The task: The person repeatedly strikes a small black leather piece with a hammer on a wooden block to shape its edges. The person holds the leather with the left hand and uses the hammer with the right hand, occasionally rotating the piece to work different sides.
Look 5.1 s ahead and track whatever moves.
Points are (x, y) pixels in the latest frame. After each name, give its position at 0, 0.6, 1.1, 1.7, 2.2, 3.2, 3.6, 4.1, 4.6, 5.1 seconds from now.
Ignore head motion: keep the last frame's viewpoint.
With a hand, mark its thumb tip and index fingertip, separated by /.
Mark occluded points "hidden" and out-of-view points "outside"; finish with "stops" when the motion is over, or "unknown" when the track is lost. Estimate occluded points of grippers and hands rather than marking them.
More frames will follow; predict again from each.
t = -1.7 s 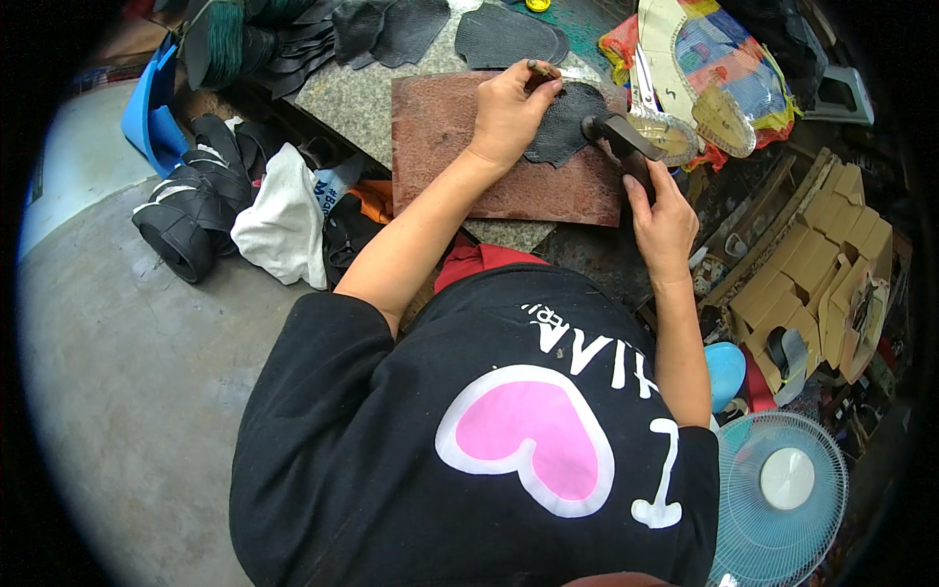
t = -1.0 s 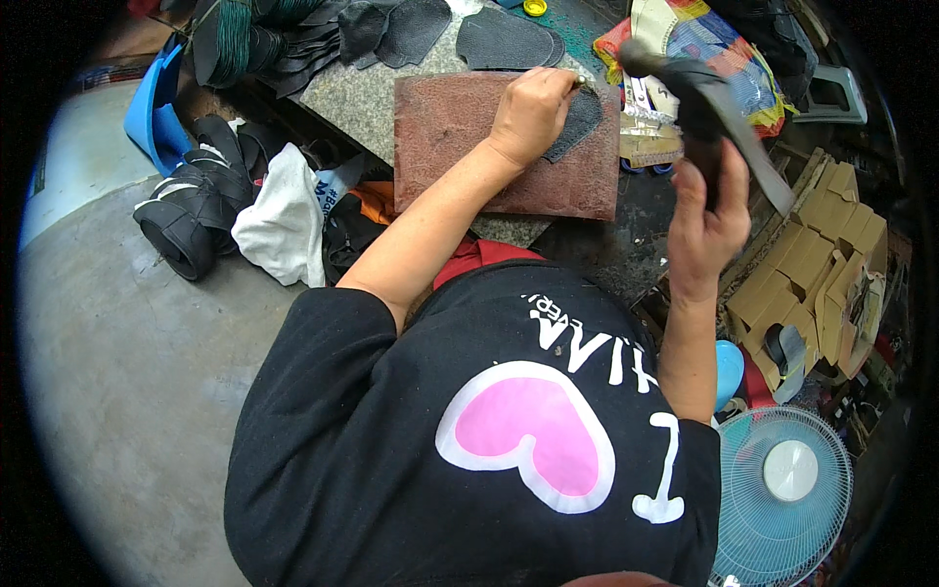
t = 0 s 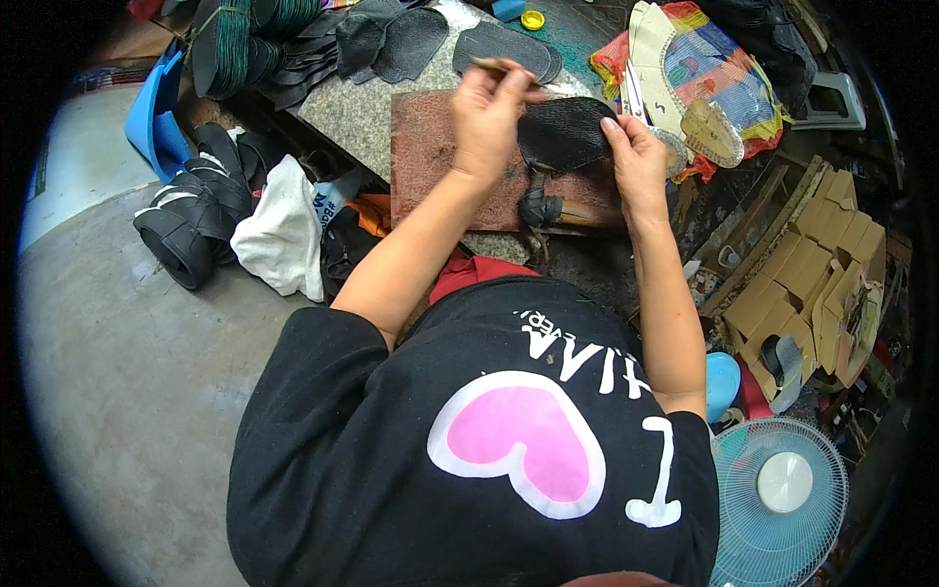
claw hammer with wooden handle: (565, 213) (565, 213) (565, 213) (565, 213) (565, 213) (565, 213) (565, 213) (565, 213) (612, 177) (617, 164)
black leather piece: (566, 134) (575, 162) (570, 164) (567, 172) (573, 166) (581, 162) (581, 144) (578, 135) stops
small metal punch tool: (496, 69) (539, 89) (533, 93) (534, 101) (531, 102) (529, 97) (545, 76) (543, 73) (533, 74) (541, 76)
left hand: (524, 73)/(521, 71) (573, 130)/(552, 104) (564, 135)/(549, 111) (567, 138)/(551, 117) (572, 133)/(546, 118) (567, 122)/(542, 111) (560, 104)/(544, 91) (556, 93)/(533, 79) (550, 89)/(550, 81) (556, 92)/(557, 85)
right hand: (600, 119)/(596, 120) (614, 126)/(608, 124) (611, 126)/(607, 123) (603, 131)/(599, 133) (608, 139)/(598, 135) (600, 140)/(593, 137) (590, 115)/(599, 115) (583, 167)/(602, 141) (618, 205)/(625, 179) (618, 187)/(630, 166)

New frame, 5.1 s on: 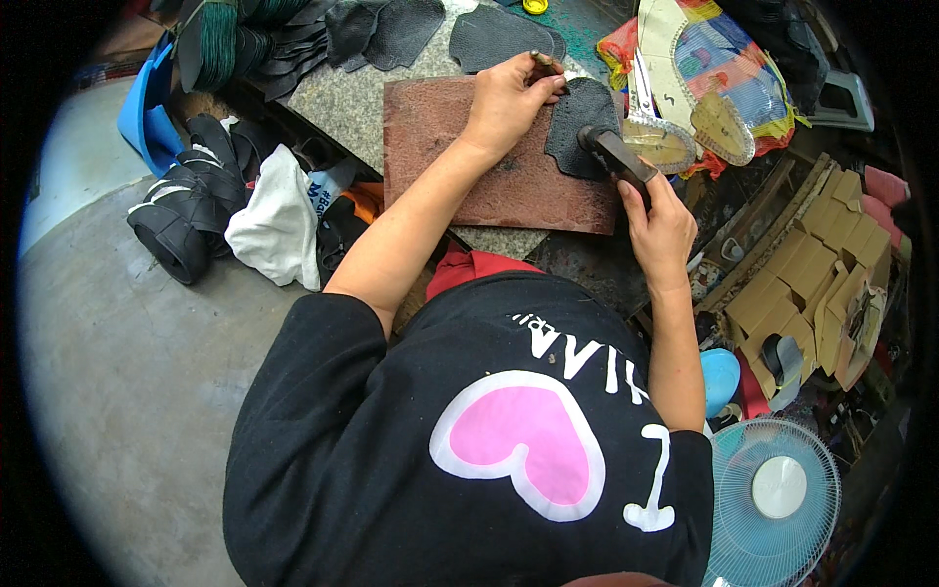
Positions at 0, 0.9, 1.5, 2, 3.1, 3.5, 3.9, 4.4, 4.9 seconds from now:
claw hammer with wooden handle: (624, 161) (624, 158) (626, 156) (639, 156) (564, 211) stops
black leather piece: (581, 125) (580, 124) (579, 125) (583, 129) (601, 139) (592, 145) (584, 143) (590, 136) (584, 133)
small metal punch tool: (544, 63) (528, 58) (551, 70) (576, 84) (532, 61) (527, 70) (542, 74) (537, 70) (546, 56)
left hand: (560, 80)/(561, 73) (553, 74)/(555, 71) (563, 88)/(559, 77) (571, 93)/(571, 81) (549, 72)/(543, 73) (567, 91)/(544, 82) (578, 100)/(554, 88) (573, 97)/(553, 83) (572, 85)/(555, 70)
right hand: (623, 182)/(637, 160) (623, 181)/(637, 159) (631, 176)/(645, 160) (629, 181)/(645, 160) (616, 137)/(614, 119) (607, 140)/(604, 131) (608, 119)/(603, 112) (604, 101)/(604, 108) (607, 92)/(608, 95)

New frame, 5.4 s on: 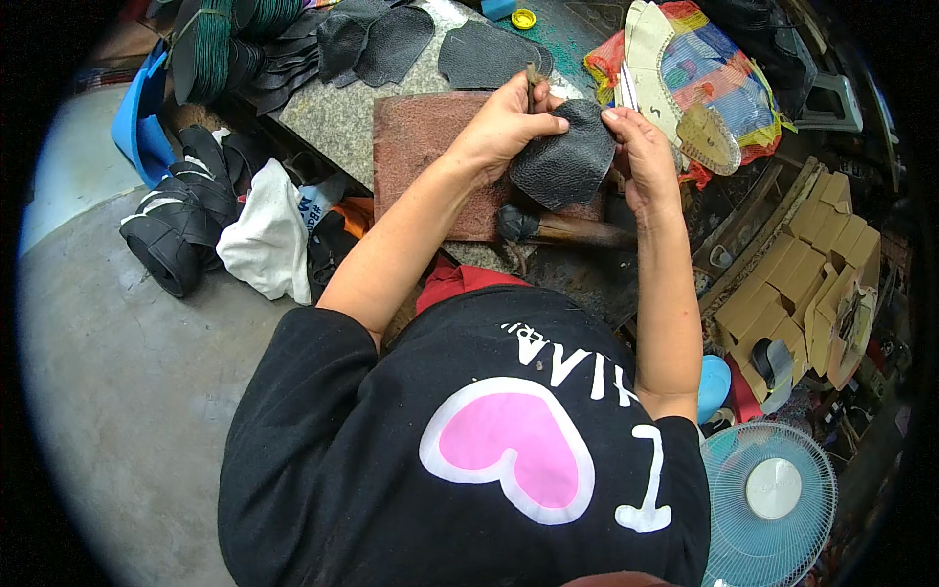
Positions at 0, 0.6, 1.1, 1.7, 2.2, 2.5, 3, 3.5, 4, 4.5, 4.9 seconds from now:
black leather piece: (565, 154) (556, 153) (556, 151) (547, 148) (550, 149) (560, 151) (557, 139) (565, 140) (561, 129) (562, 129) (565, 122)
small metal punch tool: (530, 85) (517, 87) (538, 81) (512, 75) (513, 74) (526, 80) (502, 79) (503, 72) (525, 73) (523, 70) (504, 73)
left hand: (573, 125)/(548, 97) (554, 117)/(531, 100) (545, 109)/(529, 90) (550, 99)/(528, 89) (545, 103)/(528, 91) (540, 111)/(524, 94) (530, 97)/(509, 89) (549, 98)/(514, 85) (538, 100)/(515, 78) (541, 100)/(519, 77) (538, 104)/(513, 85)
right hand: (604, 109)/(598, 111) (594, 115)/(590, 119) (579, 111)/(587, 113) (579, 120)/(580, 120) (580, 124)/(581, 127) (582, 122)/(588, 124) (590, 143)/(589, 135) (600, 144)/(598, 132) (593, 140)/(600, 121) (602, 158)/(608, 140) (597, 149)/(601, 149)

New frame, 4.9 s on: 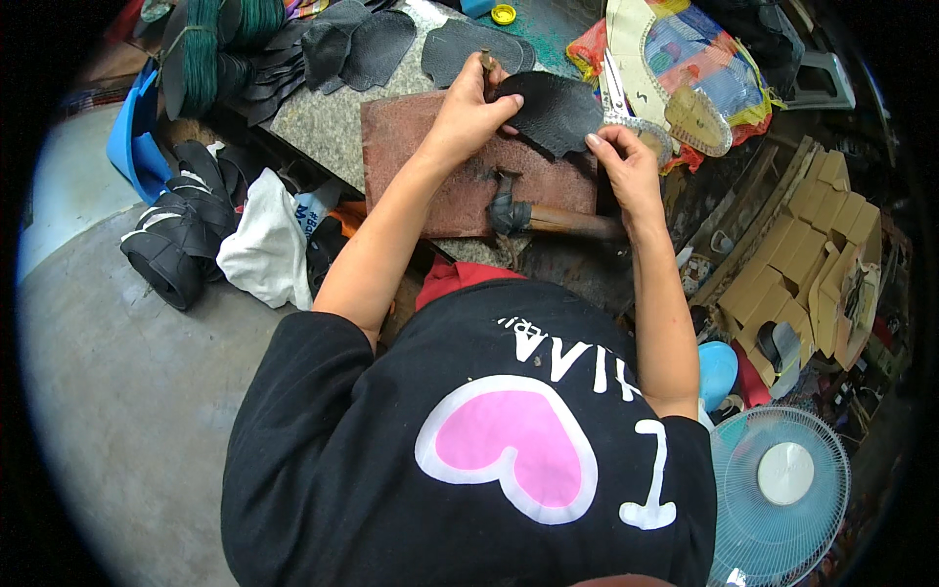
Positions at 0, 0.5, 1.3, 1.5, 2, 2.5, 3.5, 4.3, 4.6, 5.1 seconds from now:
claw hammer with wooden handle: (544, 219) (544, 219) (544, 219) (544, 219) (544, 219) (547, 215) (626, 165) (599, 182) (589, 186) (591, 188)
black leather piece: (552, 113) (556, 117) (549, 118) (550, 118) (546, 119) (540, 120) (545, 142) stops
small metal punch tool: (487, 69) (493, 63) (496, 60) (503, 63) (506, 64) (485, 58) (512, 80) (514, 78) (509, 82) (499, 72)
left hand: (523, 97)/(496, 80) (527, 98)/(502, 77) (514, 91)/(490, 69) (515, 93)/(493, 69) (513, 92)/(494, 69) (512, 70)/(495, 72) (530, 108)/(505, 85) (524, 110)/(505, 86) (524, 113)/(504, 88) (521, 98)/(496, 83)
right hand: (586, 138)/(590, 138) (587, 142)/(591, 143) (583, 136)/(589, 136) (582, 139)/(590, 140) (581, 140)/(593, 143) (562, 232)/(582, 203) (600, 180)/(600, 173) (601, 207)/(611, 199) (594, 214)/(610, 196) (593, 216)/(609, 197)

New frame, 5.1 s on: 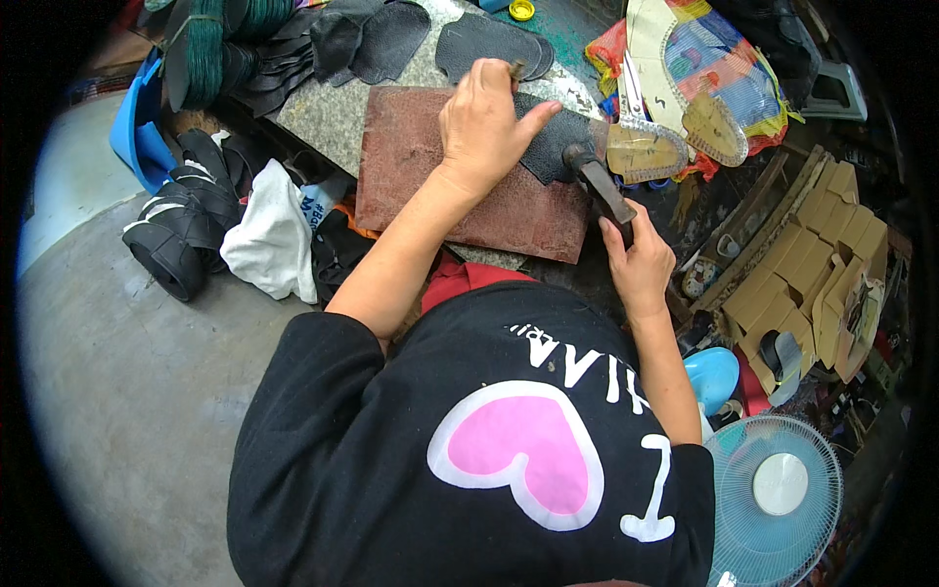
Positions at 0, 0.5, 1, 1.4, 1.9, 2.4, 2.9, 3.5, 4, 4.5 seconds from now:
claw hammer with wooden handle: (605, 192) (608, 188) (624, 176) (636, 166) (615, 177) (675, 173) (553, 232) (553, 232) (553, 232) (688, 176)
small metal punch tool: (516, 70) (526, 90) (558, 95) (566, 98) (537, 85) (586, 105) (534, 93) (518, 85) (543, 90) (578, 101)
left hand: (538, 97)/(512, 82) (544, 101)/(544, 92) (557, 109)/(558, 92) (565, 111)/(562, 99) (553, 99)/(550, 96) (576, 115)/(574, 109) (553, 106)/(551, 100) (544, 97)/(545, 92) (555, 104)/(554, 97) (576, 113)/(570, 102)
right hand: (606, 221)/(622, 203) (604, 216)/(622, 201) (624, 206)/(643, 182) (628, 196)/(652, 166) (611, 209)/(632, 180) (658, 203)/(690, 169) (580, 211)/(594, 182) (587, 137)/(602, 138) (585, 190)/(607, 164) (676, 222)/(689, 191)

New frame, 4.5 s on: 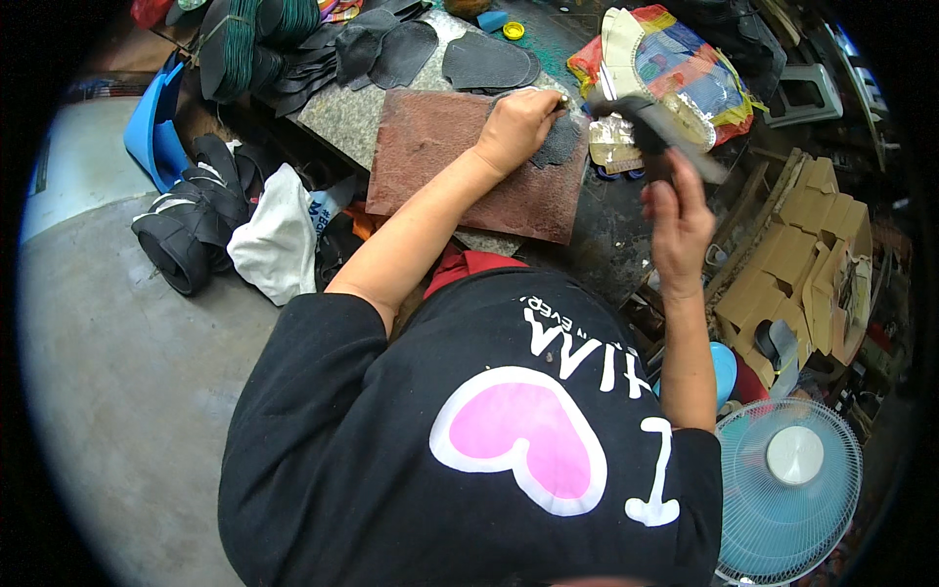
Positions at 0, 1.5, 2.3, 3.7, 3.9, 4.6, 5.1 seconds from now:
claw hammer with wooden handle: (656, 144) (546, 217) (705, 137) (545, 212) (545, 212) (556, 207) (634, 140)
small metal punch tool: (562, 103) (540, 96) (576, 107) (540, 91) (552, 99) (574, 111) (580, 115)
left hand: (561, 113)/(555, 104) (546, 107)/(547, 101) (570, 116)/(570, 106) (550, 98)/(552, 96) (559, 112)/(558, 107) (575, 121)/(569, 110) (576, 125)/(576, 110)
right hand: (652, 189)/(660, 162) (570, 136)/(588, 137) (669, 186)/(683, 152) (571, 136)/(587, 143) (570, 135)/(586, 144) (568, 225)/(585, 204) (646, 164)/(657, 137)

